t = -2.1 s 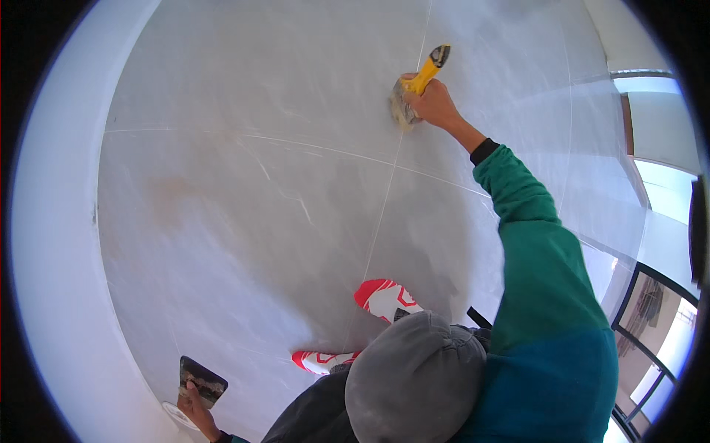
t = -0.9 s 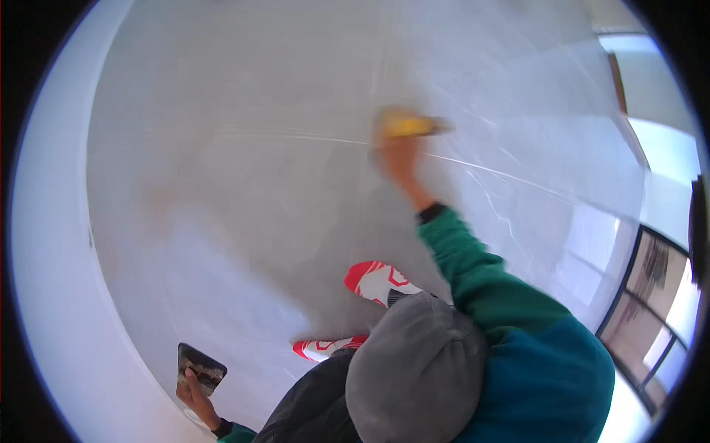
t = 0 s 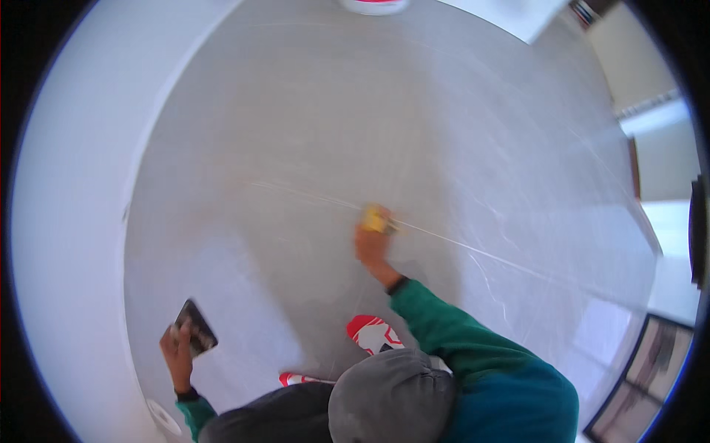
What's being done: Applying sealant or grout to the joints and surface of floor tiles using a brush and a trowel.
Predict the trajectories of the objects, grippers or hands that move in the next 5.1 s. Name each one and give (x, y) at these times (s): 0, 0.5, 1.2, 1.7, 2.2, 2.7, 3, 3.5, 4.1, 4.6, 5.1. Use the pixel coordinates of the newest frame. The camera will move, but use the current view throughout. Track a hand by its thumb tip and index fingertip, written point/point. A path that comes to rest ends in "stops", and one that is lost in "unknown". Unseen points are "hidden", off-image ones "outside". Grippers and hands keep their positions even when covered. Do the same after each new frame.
yellow-handled brush: (377, 220) (482, 210) (286, 125) (270, 172) (205, 206) (242, 276) (234, 260) (180, 222) (168, 226) (174, 151) (160, 220)
dark metal scraper trowel: (196, 329) (227, 348) (225, 334) (221, 384) (214, 370) (212, 430) (237, 420) (238, 408) (220, 384) (205, 369) (190, 376)
left hand: (184, 326)/(189, 331) (217, 343)/(221, 355) (221, 339)/(215, 331) (206, 382)/(209, 379) (195, 355)/(203, 351) (187, 418)/(198, 413) (213, 409)/(227, 406) (222, 396)/(230, 396) (202, 374)/(204, 373) (192, 365)/(189, 367) (180, 372)/(172, 378)
right hand: (359, 223)/(375, 208) (470, 210)/(475, 194) (285, 135)/(280, 120) (272, 184)/(269, 171) (215, 218)/(211, 210) (250, 287)/(251, 276) (234, 273)/(241, 264) (186, 227)/(188, 217) (176, 230)/(176, 224) (177, 161)/(177, 154) (157, 223)/(158, 218)

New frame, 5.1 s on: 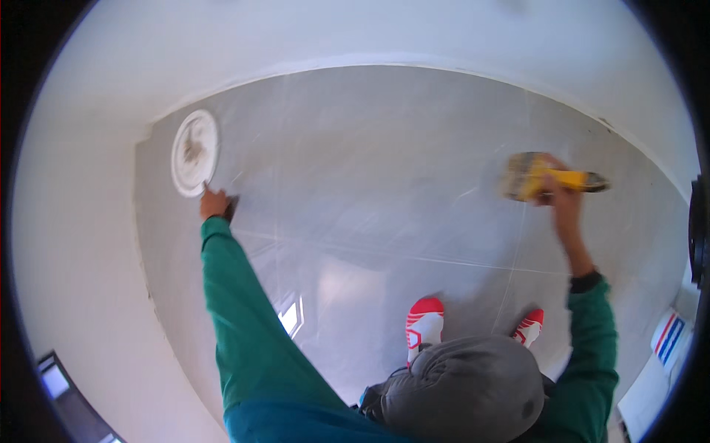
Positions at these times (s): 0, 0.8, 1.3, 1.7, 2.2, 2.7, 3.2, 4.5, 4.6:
yellow-handled brush: (549, 178) (481, 86) (605, 124) (581, 120) (497, 270) (641, 312) (557, 396) (600, 272) (580, 332)
dark metal scraper trowel: (230, 207) (220, 193) (345, 200) (443, 217) (374, 233) (382, 280) (467, 233) (524, 255) (523, 298)
round white bucket lid: (195, 153) (201, 150) (305, 152) (391, 147) (382, 142) stops
left hand: (223, 190)/(201, 180) (219, 169)/(211, 168) (361, 168)/(346, 163) (462, 186)/(446, 173) (420, 190)/(403, 193) (375, 230)/(390, 260) (457, 234)/(476, 226) (510, 266)/(531, 252) (508, 309)/(533, 289)
right hand: (547, 175)/(543, 159) (462, 88)/(473, 83) (600, 117)/(602, 111) (573, 118)/(578, 115) (495, 273)/(504, 263) (629, 317)/(637, 304) (557, 398)/(558, 395) (593, 265)/(607, 251) (573, 326)/(587, 310)

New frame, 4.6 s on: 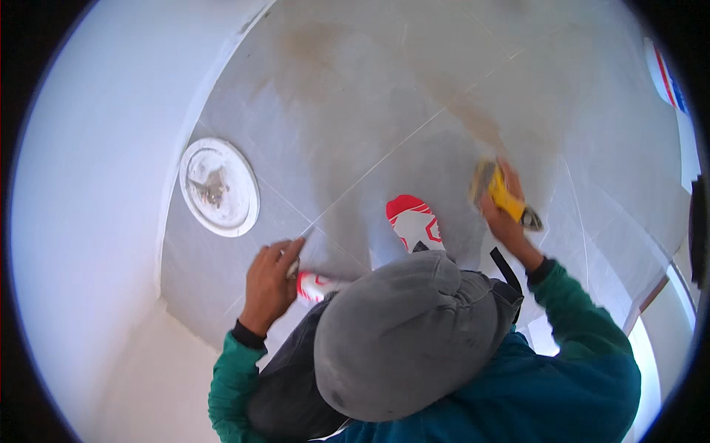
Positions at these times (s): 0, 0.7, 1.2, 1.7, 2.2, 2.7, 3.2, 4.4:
yellow-handled brush: (501, 195) (389, 180) (524, 153) (551, 250) (448, 51) (560, 145) (562, 153) (538, 266)
dark metal scraper trowel: (300, 250) (318, 222) (351, 218) (322, 40) (247, 136) (223, 126) (240, 132) (215, 167)
left hand: (293, 266)/(301, 240) (305, 240)/(317, 217) (351, 227)/(366, 209) (306, 53)/(322, 32) (241, 145)/(256, 121) (217, 131)/(228, 112) (234, 137)/(222, 139) (217, 162)/(213, 153)
right hand: (486, 193)/(495, 163) (371, 180)/(389, 148) (508, 142)/(527, 125) (546, 242)/(561, 236) (432, 48)/(433, 48) (546, 136)/(552, 139) (549, 138)/(543, 145) (534, 257)/(533, 265)

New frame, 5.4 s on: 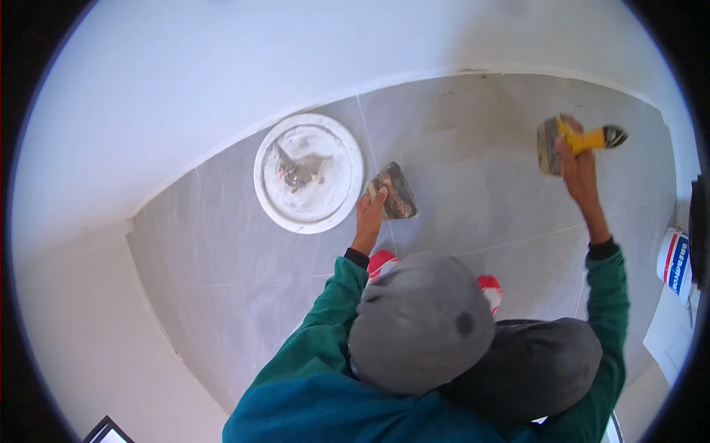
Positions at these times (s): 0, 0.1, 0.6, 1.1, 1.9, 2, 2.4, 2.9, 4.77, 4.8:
yellow-handled brush: (575, 142) (573, 112) (385, 114) (386, 87) (440, 52) (416, 83) (417, 70) (602, 48) (487, 36) (493, 37)
dark metal scraper trowel: (392, 192) (385, 192) (361, 217) (364, 192) (317, 162) (329, 146) (365, 105) (357, 94) (416, 110) (412, 109)
left hand: (385, 190)/(390, 189) (375, 188)/(378, 186) (353, 218)/(351, 212) (360, 193)/(354, 189) (306, 160)/(308, 165) (315, 141)/(320, 145) (351, 100)/(358, 101) (353, 88)/(353, 93) (415, 97)/(405, 96) (409, 98)/(399, 98)
right hand: (559, 139)/(564, 116) (559, 112)/(558, 85) (378, 133)/(373, 117) (377, 95)/(381, 68) (434, 66)/(426, 52) (408, 101)/(398, 87) (419, 85)/(415, 71) (601, 53)/(607, 53) (484, 39)/(473, 26) (491, 38)/(482, 27)

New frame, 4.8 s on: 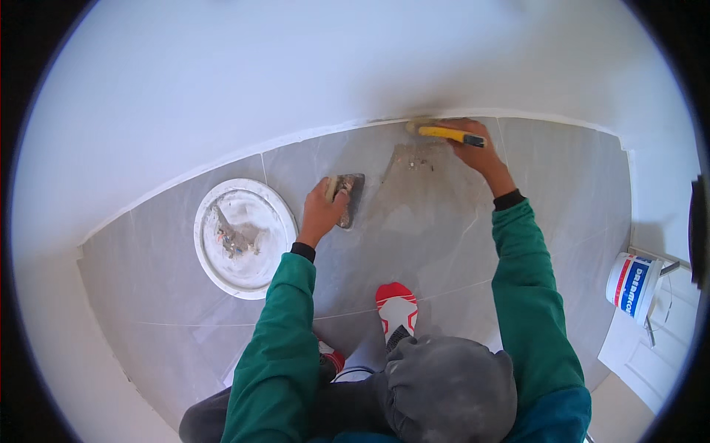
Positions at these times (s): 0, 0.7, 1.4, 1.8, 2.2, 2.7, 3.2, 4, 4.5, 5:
yellow-handled brush: (444, 133) (411, 193) (334, 169) (496, 174) (560, 183) (466, 130) (499, 137) (458, 214) (460, 211) (490, 232)
dark metal scraper trowel: (346, 198) (314, 216) (336, 233) (305, 170) (423, 187) (354, 205) (346, 204) (347, 212) (354, 207) (345, 209)
left hand: (345, 188)/(337, 184) (308, 214)/(301, 212) (337, 224)/(331, 217) (306, 163)/(290, 160) (427, 185)/(414, 173) (352, 202)/(343, 197) (343, 203)/(333, 199) (347, 210)/(337, 208) (350, 205)/(339, 198) (340, 207)/(332, 202)
right hand: (441, 134)/(435, 122) (423, 191)/(408, 181) (348, 169)/(338, 164) (486, 176)/(485, 159) (552, 187)/(559, 196) (468, 138)/(468, 123) (500, 149)/(500, 131) (463, 219)/(469, 200) (457, 224)/(466, 212) (478, 237)/(491, 237)

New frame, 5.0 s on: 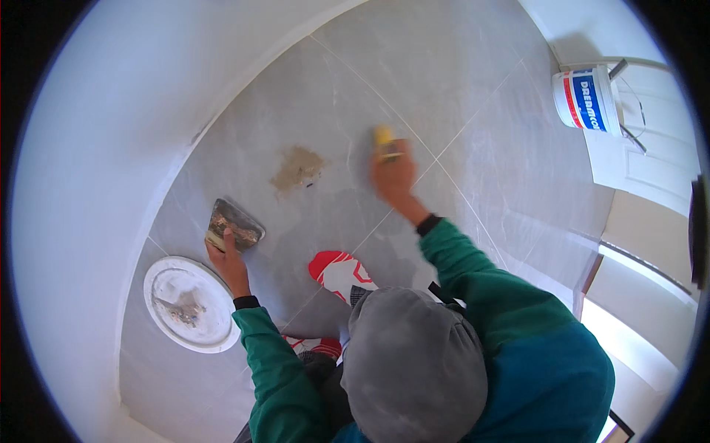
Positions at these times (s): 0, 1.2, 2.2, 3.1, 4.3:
yellow-handled brush: (384, 143) (334, 217) (330, 165) (288, 198) (207, 301)
dark metal scraper trowel: (234, 226) (254, 196) (288, 192) (278, 203) (192, 320)
left hand: (226, 229)/(222, 228) (252, 196)/(238, 198) (287, 197)/(278, 205) (282, 203)/(277, 207) (191, 324)/(179, 326)
right hand: (376, 156)/(389, 146) (342, 223)/(337, 214) (329, 167)/(318, 154) (296, 205)/(287, 189) (206, 312)/(195, 306)

